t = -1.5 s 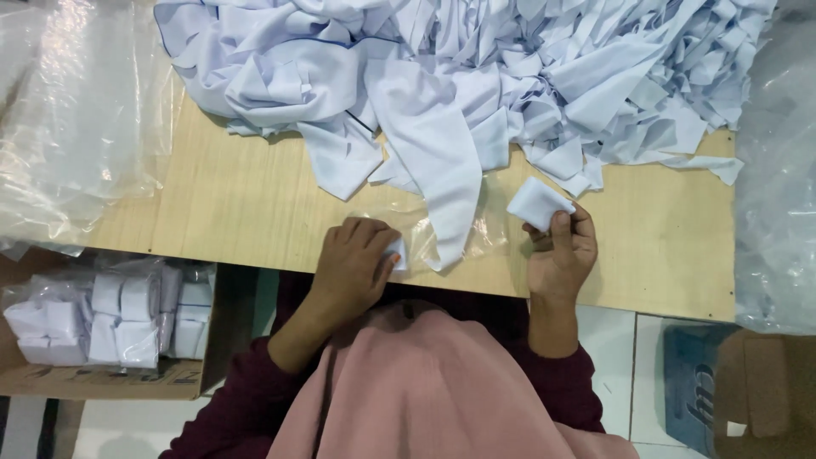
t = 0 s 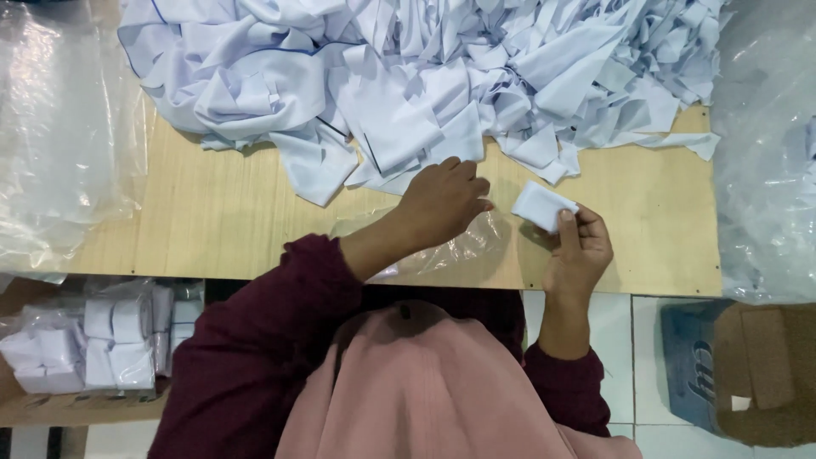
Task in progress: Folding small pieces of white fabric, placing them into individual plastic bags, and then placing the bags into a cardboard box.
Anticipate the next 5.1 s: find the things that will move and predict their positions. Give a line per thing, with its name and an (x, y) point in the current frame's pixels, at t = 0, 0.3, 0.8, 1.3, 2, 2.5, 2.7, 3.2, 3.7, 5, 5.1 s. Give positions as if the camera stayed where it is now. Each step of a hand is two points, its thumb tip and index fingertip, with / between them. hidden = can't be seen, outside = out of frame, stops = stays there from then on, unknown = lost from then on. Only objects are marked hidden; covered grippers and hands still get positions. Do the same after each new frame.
folded white fabric bundle: (543, 207) (528, 200) (497, 202) (495, 200) (436, 218) (409, 228) (405, 227) (395, 232) (384, 218) (366, 230) (366, 231)
clear plastic bag with folded fabric: (431, 245) (430, 244) (411, 240) (402, 240) (400, 241) (390, 249) (389, 247) (387, 249) (385, 237) stops
left hand: (480, 210)/(473, 198) (480, 200)/(475, 194) (479, 193)/(476, 189) (457, 170)/(460, 165) (381, 230)/(389, 197) (384, 233)/(388, 220) (391, 234)/(399, 224) (411, 224)/(416, 216) (393, 213)/(407, 190) (383, 207)/(376, 213) (383, 215)/(376, 216)
right hand: (565, 213)/(572, 207) (548, 204)/(554, 198) (516, 205)/(526, 194) (514, 200)/(522, 186) (454, 222)/(460, 205) (427, 235)/(432, 215) (423, 233)/(432, 214) (413, 238)/(420, 224) (410, 215)/(411, 207) (406, 222)/(403, 217) (410, 222)/(402, 218)

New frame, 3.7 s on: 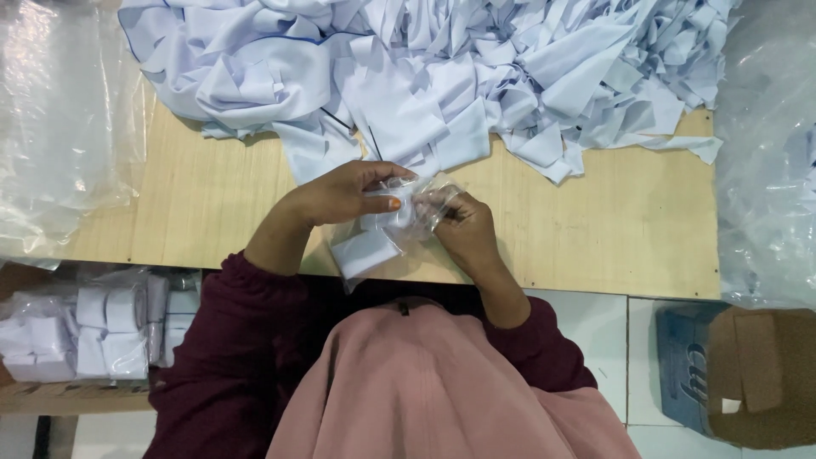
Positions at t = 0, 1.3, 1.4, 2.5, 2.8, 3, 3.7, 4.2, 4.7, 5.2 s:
folded white fabric bundle: (390, 212) (371, 223) (370, 225) (374, 207) (365, 217) (364, 217) (361, 216) (366, 215) (368, 207) (366, 201)
clear plastic bag with folded fabric: (391, 231) (394, 227) (395, 228) (397, 224) (395, 223) (394, 223) (395, 221) (395, 223) (406, 216) (423, 216)
left hand: (399, 207)/(414, 184) (389, 201)/(382, 206) (389, 209)/(381, 209) (392, 207)/(393, 189) (396, 209)/(396, 192) (395, 211)/(393, 192) (388, 220)/(386, 185) (383, 229)/(383, 191) (384, 211)/(381, 166) (434, 244)/(428, 195)
right hand: (417, 209)/(417, 201) (413, 216)/(409, 211) (417, 216)/(409, 211) (407, 221)/(408, 211) (403, 229)/(401, 222) (408, 212)/(403, 207) (395, 233)/(403, 215) (396, 221)/(398, 219) (440, 194)/(430, 177) (495, 176)/(483, 167)

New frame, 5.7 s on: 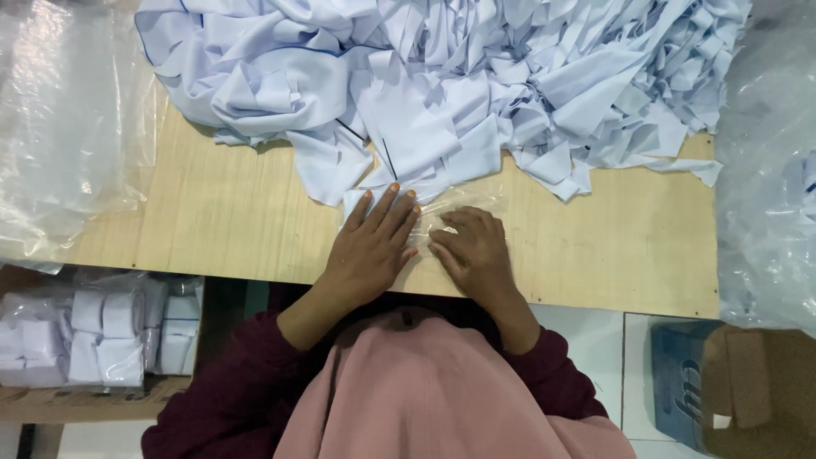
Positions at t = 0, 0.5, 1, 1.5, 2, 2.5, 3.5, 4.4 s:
folded white fabric bundle: (363, 204) (230, 170) (262, 165) stops
clear plastic bag with folded fabric: (420, 224) (296, 184) stops
white fabric piece: hidden hidden hidden (444, 47) (454, 72) (424, 98) (559, 137) (440, 188)
white fabric piece: hidden hidden hidden hidden hidden hidden (619, 128) (479, 206)
long pointed white fabric scrap: (409, 125) (409, 125) (398, 111) hidden hidden hidden hidden hidden
left hand: (419, 250)/(417, 210) (291, 208)/(294, 174) (383, 36)/(379, 34) outside (439, 112)/(448, 123) (433, 47)/(423, 50) (409, 103)/(431, 84) (372, 225)/(368, 205)
right hand: (432, 243)/(434, 235) (414, 204)/(411, 198) (437, 148)/(429, 138) (458, 135)/(446, 123) (496, 120)/(492, 101) (450, 169)/(442, 172) outside (620, 232)/(627, 227)

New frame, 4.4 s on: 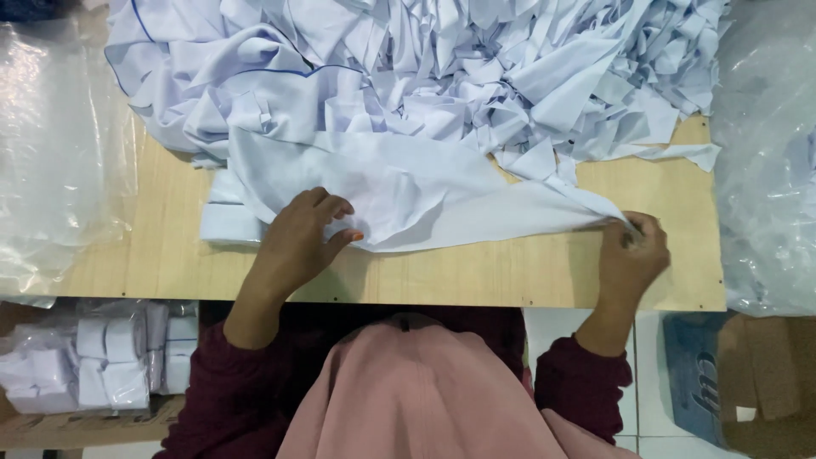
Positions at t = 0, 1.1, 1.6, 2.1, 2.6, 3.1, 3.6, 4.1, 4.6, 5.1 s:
folded white fabric bundle: (227, 189) (207, 169) (182, 175) stops
clear plastic bag with folded fabric: (245, 221) (257, 206) (195, 211) stops
white fabric piece: (427, 191) (499, 212) (536, 141) (475, 179) (473, 180) (452, 227) (438, 228) (420, 228) (421, 226) (413, 224)
white fabric piece: (440, 217) (470, 247) (490, 234) (467, 244) (458, 264) (458, 264) (458, 264) (458, 264) (437, 270) (430, 275)
left hand: (354, 236)/(349, 216) (240, 215)/(239, 196) (395, 254)/(413, 224) (345, 276)/(349, 261) (377, 254)/(375, 244) (320, 277)/(336, 273) (341, 244)/(330, 244) (305, 239)/(296, 234) (320, 259)/(308, 248) (306, 192)/(308, 179)
right hand: (614, 225)/(621, 220) (642, 211)/(641, 217) (619, 149)/(677, 120) (589, 243)/(595, 236) (573, 189)/(578, 174) (586, 213)/(585, 213) (561, 234)/(571, 225) (556, 226)/(567, 210) (550, 224)/(556, 223) (496, 189)/(491, 185)

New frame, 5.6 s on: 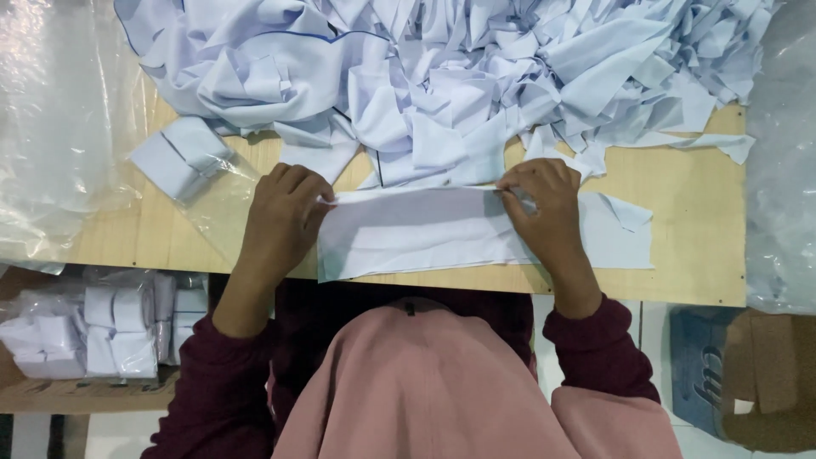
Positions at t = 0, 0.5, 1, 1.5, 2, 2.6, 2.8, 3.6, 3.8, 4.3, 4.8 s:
white fabric piece: (427, 223) (420, 224) (414, 219) (415, 228) (419, 227) (427, 219) (429, 205) (448, 197) (445, 202) (418, 201) (407, 205)
white fabric piece: (478, 238) (473, 244) (471, 241) (465, 240) (470, 242) (480, 240) (479, 237) (473, 229) (476, 232) (442, 204) (420, 210)
left hand: (327, 201)/(328, 200) (328, 206)/(330, 201) (331, 195)/(331, 187) (321, 231)/(328, 230) (328, 221)/(327, 215) (340, 214)/(345, 210) (329, 155)/(333, 144) (342, 182)/(344, 165) (358, 212)/(357, 189) (345, 168)/(431, 172) (364, 189)/(397, 182)
right hand: (502, 188)/(500, 186) (505, 197)/(493, 194) (479, 193)/(485, 188) (504, 216)/(494, 218) (496, 209)/(503, 206) (508, 210)/(513, 197) (533, 162)/(529, 154) (635, 212)/(658, 204) (612, 227)/(631, 230) (516, 206)/(522, 170) (495, 209)/(503, 194)

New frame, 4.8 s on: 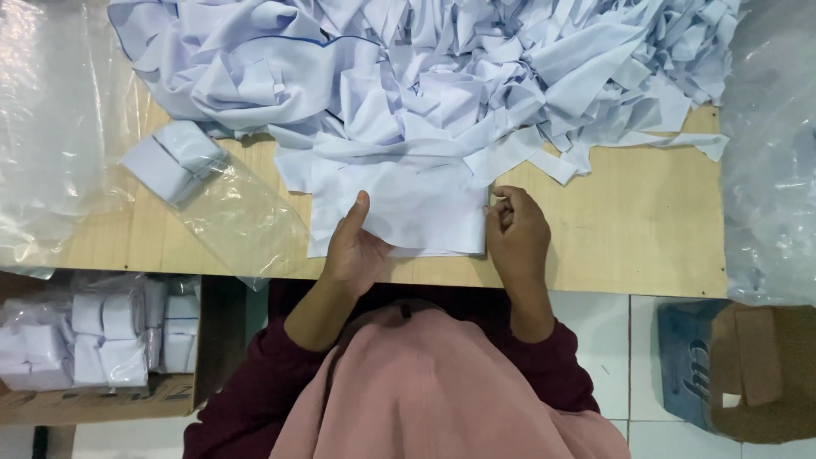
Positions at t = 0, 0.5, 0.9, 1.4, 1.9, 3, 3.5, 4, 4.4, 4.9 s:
white fabric piece: (402, 204) (396, 194) (403, 199) (406, 197) (407, 199) (418, 229) (420, 242) (420, 246) (421, 235) (421, 237)
white fabric piece: (414, 208) (401, 200) (406, 204) (408, 202) (408, 204) (418, 234) (420, 250) (421, 253) (422, 240) (421, 241)
left hand: (359, 189)/(391, 183) (314, 227)/(297, 196) (357, 238)/(350, 221) (322, 162)/(321, 159) (342, 240)/(341, 236) (347, 193)/(348, 185) (335, 232)/(344, 224) (345, 218)/(345, 209) (340, 211)/(347, 215) (346, 225)/(347, 208)
right hand: (487, 209)/(494, 194) (552, 181)/(550, 157) (455, 224)/(467, 185) (461, 221)/(473, 192) (479, 244)/(475, 239) (491, 208)/(496, 192) (503, 237)/(494, 236) (501, 228)/(502, 218) (510, 227)/(501, 227) (490, 235)/(498, 219)

